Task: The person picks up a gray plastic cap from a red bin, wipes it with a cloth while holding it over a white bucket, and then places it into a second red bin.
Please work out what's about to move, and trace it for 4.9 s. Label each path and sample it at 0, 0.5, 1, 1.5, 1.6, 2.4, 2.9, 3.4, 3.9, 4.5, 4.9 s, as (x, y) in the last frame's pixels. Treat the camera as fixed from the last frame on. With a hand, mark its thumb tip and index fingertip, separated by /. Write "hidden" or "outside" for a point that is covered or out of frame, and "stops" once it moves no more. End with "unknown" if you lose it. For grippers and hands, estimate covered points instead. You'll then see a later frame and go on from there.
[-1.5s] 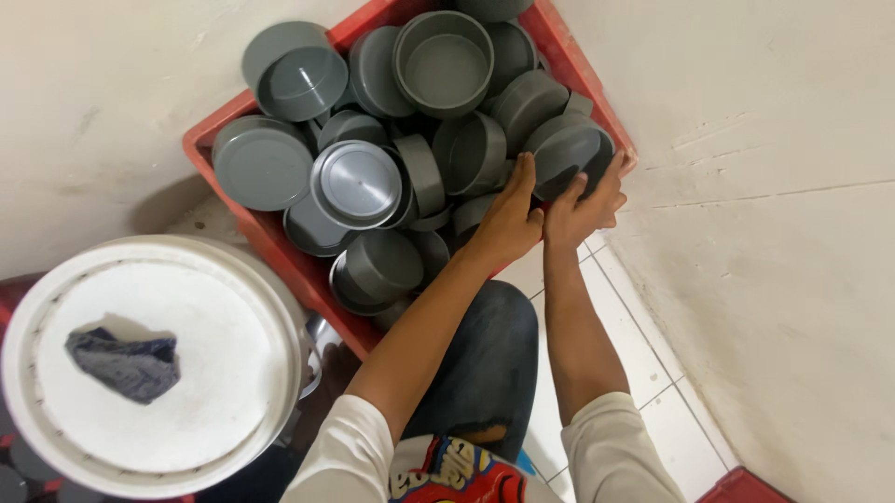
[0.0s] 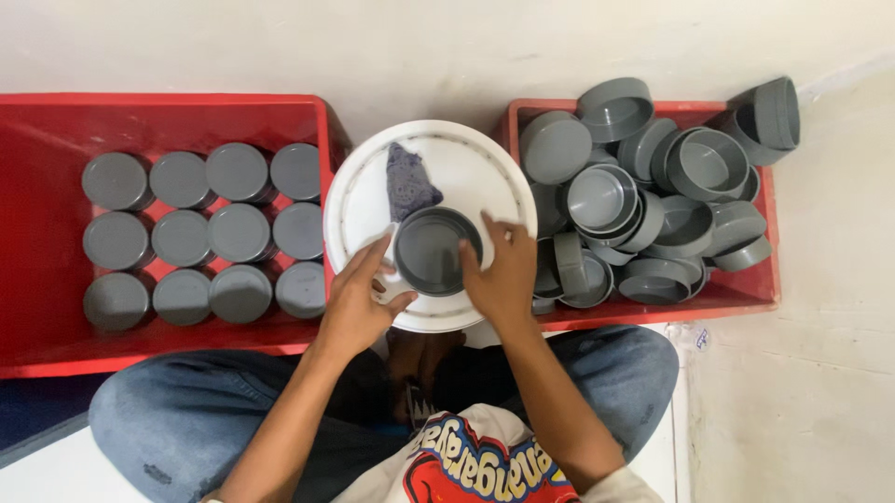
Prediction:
blue patterned cloth: (410, 182) (443, 145) (438, 241) (450, 255) (438, 259) (449, 236) (447, 238) (412, 242) (417, 234) (462, 232) (430, 235)
left hand: (410, 298)/(386, 239) (436, 307)/(390, 214) (429, 291)/(399, 194) (432, 295)/(392, 197) (433, 295)/(394, 198) (433, 291)/(398, 202) (431, 289)/(400, 206) (423, 282)/(390, 200) (425, 281)/(389, 202) (440, 294)/(396, 201) (436, 287)/(399, 203)
right hand: (466, 243)/(484, 210) (456, 163)/(458, 166) (412, 300)/(420, 276) (421, 293)/(444, 271) (419, 296)/(433, 282) (408, 266)/(437, 229) (421, 266)/(446, 243) (393, 274)/(422, 211) (397, 246)/(430, 215) (438, 280)/(474, 247) (424, 276)/(414, 257)

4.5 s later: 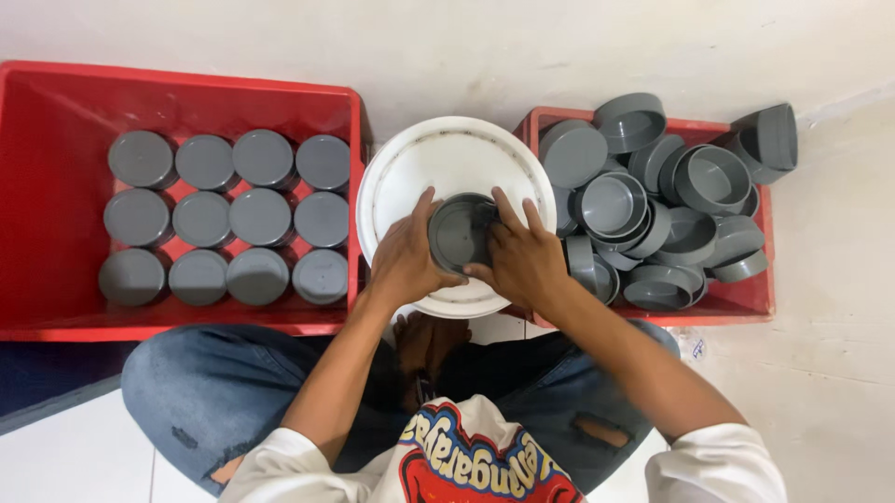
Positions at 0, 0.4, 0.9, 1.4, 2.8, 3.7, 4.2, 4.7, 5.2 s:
gray plastic cap: (466, 233) (467, 233) (469, 233) (470, 234) (470, 219) (458, 229) (455, 211) (465, 198) (449, 199)
blue patterned cloth: (485, 224) (456, 224) (490, 249) (467, 223) (468, 244) (474, 191) (480, 224) (473, 253) (535, 237)
left hand: (464, 280)/(429, 188) (460, 272)/(431, 190) (468, 280)/(433, 189) (464, 275)/(434, 188) (436, 239)/(460, 227) (437, 240)/(454, 240) (424, 223)/(442, 217) (454, 242)/(465, 228) (425, 231)/(435, 221)
right hand: (461, 267)/(495, 239) (449, 262)/(438, 244) (491, 278)/(490, 279) (451, 250)/(460, 222) (464, 275)/(437, 257) (486, 217)/(475, 181) (493, 207)/(469, 211) (486, 235)/(470, 227) (567, 246)/(552, 224)

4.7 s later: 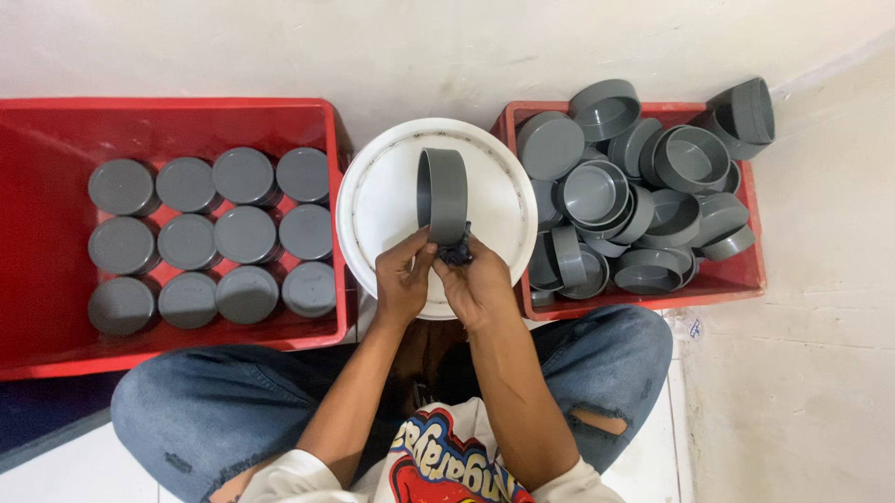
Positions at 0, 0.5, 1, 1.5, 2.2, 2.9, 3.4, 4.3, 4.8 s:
gray plastic cap: (442, 196) (427, 198) (431, 213) (430, 213) (437, 219) stops
blue patterned cloth: (456, 250) (516, 229) (455, 222) (440, 211) (464, 220) (436, 222) (441, 200) (464, 221) (430, 222)
left hand: (434, 241)/(444, 225) (405, 232)/(415, 221) (397, 240)/(383, 210) (405, 238)/(383, 206) (441, 266)/(393, 211) (434, 267)/(386, 195) (420, 255)/(383, 198) (436, 264)/(378, 193) (425, 261)/(377, 201)
right hand: (467, 230)/(450, 224) (547, 235)/(531, 214) (458, 247)/(449, 221) (436, 235)/(436, 212) (450, 248)/(443, 232) (406, 285)/(413, 229) (403, 256)/(416, 206) (425, 272)/(446, 221) (409, 287)/(410, 232)

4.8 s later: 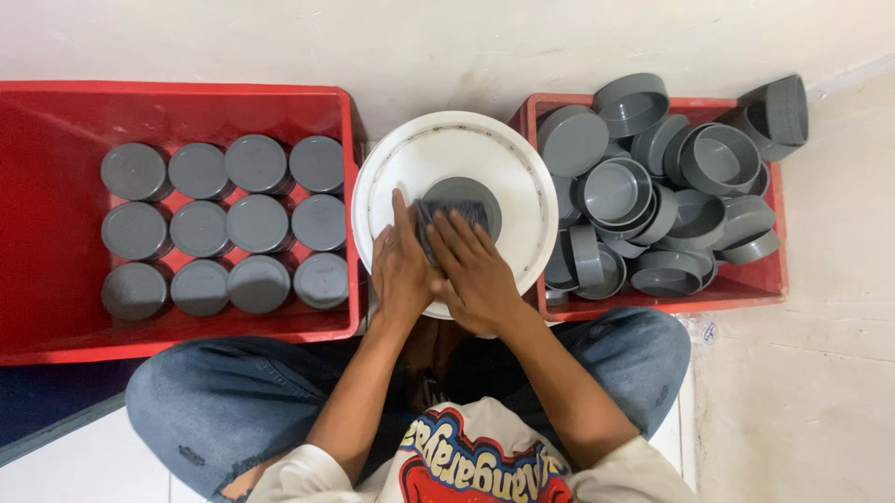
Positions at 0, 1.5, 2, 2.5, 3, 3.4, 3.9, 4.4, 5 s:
blue patterned cloth: (449, 219) (464, 231) (440, 207) (467, 180) (478, 215) (439, 210) (462, 183) (481, 210) (512, 209)
left hand: (441, 258)/(394, 196) (441, 260)/(394, 196) (434, 250)/(401, 198) (447, 252)/(401, 197) (450, 254)/(403, 193) (431, 246)/(403, 203) (443, 254)/(400, 200) (455, 263)/(407, 195) (448, 262)/(444, 222)
right hand: (426, 285)/(427, 229) (428, 289)/(441, 236) (416, 269)/(417, 217) (430, 234)/(450, 184) (447, 269)/(463, 218) (414, 274)/(417, 220) (426, 234)/(444, 183) (453, 261)/(467, 209) (509, 222)/(525, 198)

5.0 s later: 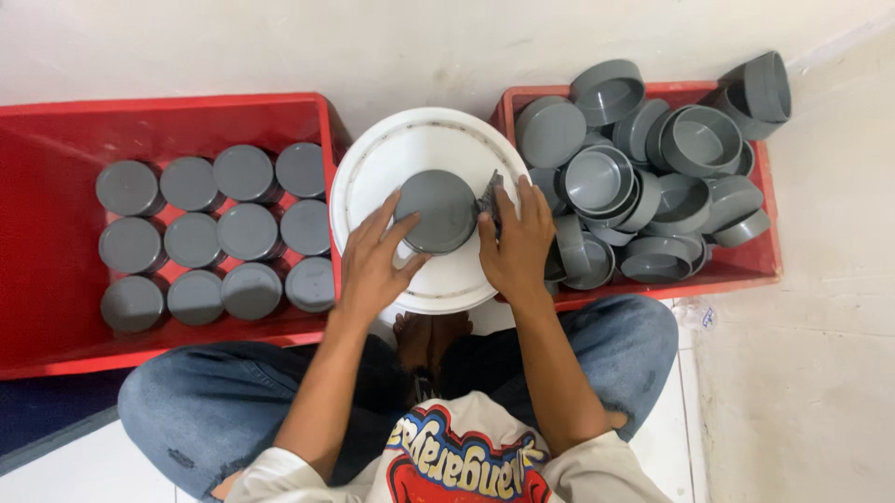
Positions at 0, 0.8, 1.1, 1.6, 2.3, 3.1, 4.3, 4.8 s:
gray plastic cap: (435, 211) (439, 211) (436, 218) (433, 216) (223, 165) (175, 182) (199, 179) (202, 177)
blue patterned cloth: (491, 200) (485, 175) stops
left hand: (427, 254)/(420, 216) (409, 259)/(404, 202) (415, 266)/(400, 218) (405, 256)/(402, 209) (182, 218)/(139, 172) (155, 215)/(100, 178) (182, 206)/(144, 179) (188, 204)/(146, 176)
right hand: (483, 212)/(499, 187) (466, 231)/(475, 208) (457, 228)/(459, 203) (447, 259)/(452, 207) (235, 201)/(207, 145) (171, 196)/(170, 168) (208, 189)/(193, 169) (212, 185)/(195, 172)

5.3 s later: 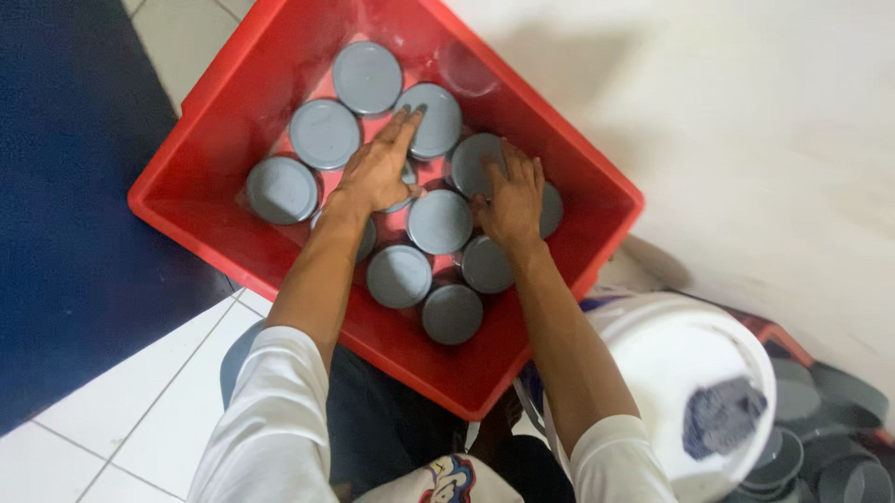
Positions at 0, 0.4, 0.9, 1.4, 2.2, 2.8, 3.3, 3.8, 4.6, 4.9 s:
blue patterned cloth: (723, 416) (723, 416) (723, 416) (723, 416) (723, 416) (723, 416) (723, 416) (718, 418) (662, 447) (658, 425)
gray plastic cap: (771, 458) (771, 458) (771, 458) (771, 458) (763, 462) outside (686, 467) (679, 472) (668, 457) (668, 455)
left hand: (422, 194)/(421, 111) (529, 270)/(564, 181) (725, 404)/(866, 391) outside (708, 435)/(794, 441) outside (633, 496)/(712, 430) outside/(690, 430) (614, 485)/(673, 414) (622, 487)/(666, 410)
right hand: (479, 196)/(484, 160) (558, 250)/(591, 200) (738, 403)/(858, 397) outside (736, 491)/(796, 478) outside (633, 490)/(732, 475) (690, 466)/(725, 442) outside/(629, 467) (626, 478)/(649, 427)

